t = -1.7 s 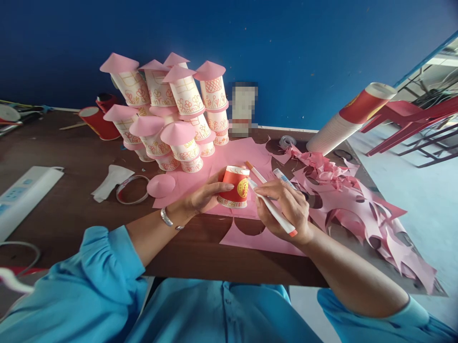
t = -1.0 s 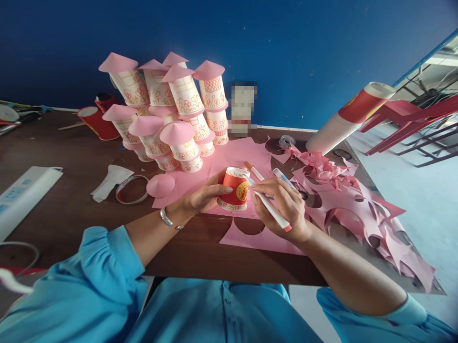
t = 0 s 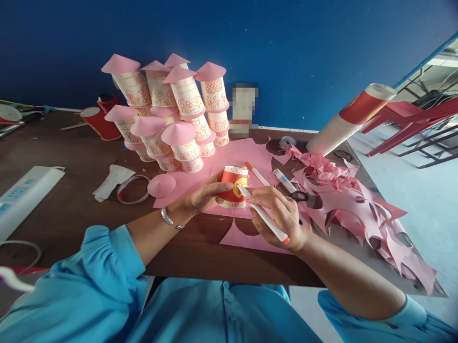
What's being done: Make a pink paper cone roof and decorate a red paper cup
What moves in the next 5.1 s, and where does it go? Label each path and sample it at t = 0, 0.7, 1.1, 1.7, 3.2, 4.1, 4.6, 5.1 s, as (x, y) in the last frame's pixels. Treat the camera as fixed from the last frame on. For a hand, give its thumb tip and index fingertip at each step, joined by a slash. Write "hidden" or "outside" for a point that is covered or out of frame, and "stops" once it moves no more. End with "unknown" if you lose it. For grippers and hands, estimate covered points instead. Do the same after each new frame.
left hand: (236, 186)/(250, 170) (238, 190)/(246, 173) (238, 190)/(247, 173) (238, 190)/(246, 173) (239, 190)/(247, 169) (240, 195)/(247, 173) unknown
right hand: (250, 206)/(244, 202) (255, 199)/(247, 193) (254, 200)/(245, 194) (258, 200)/(251, 200) (251, 204)/(243, 201) (251, 202)/(244, 199) stops

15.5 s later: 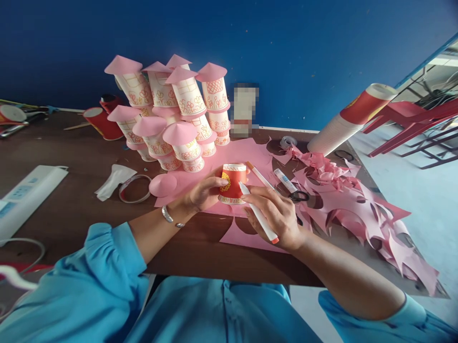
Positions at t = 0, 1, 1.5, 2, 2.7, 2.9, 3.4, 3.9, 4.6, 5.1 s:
white marker with red end: (259, 213) (262, 213) (263, 213) (266, 212) stops
left hand: (231, 181)/(247, 169) (242, 196)/(247, 177) (240, 196)/(246, 176) (239, 194)/(245, 174) (235, 191)/(245, 173) (235, 191)/(246, 173) (235, 191)/(247, 173) (234, 186)/(244, 176) (231, 189)/(245, 176) (235, 193)/(245, 178)
right hand: (247, 203)/(241, 198) (249, 202)/(244, 198) (250, 203)/(245, 200) (253, 200)/(247, 196) (257, 200)/(251, 199) (256, 198)/(250, 196) (255, 197)/(249, 196) (258, 198)/(251, 197) (255, 198)/(250, 196) (255, 200)/(248, 197)

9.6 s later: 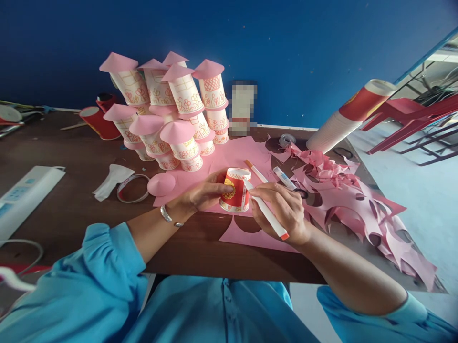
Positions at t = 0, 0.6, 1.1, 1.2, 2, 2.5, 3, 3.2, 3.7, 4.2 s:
white marker with red end: (267, 212) (266, 210) (269, 209) (269, 209) (268, 209) (258, 216) (265, 209) stops

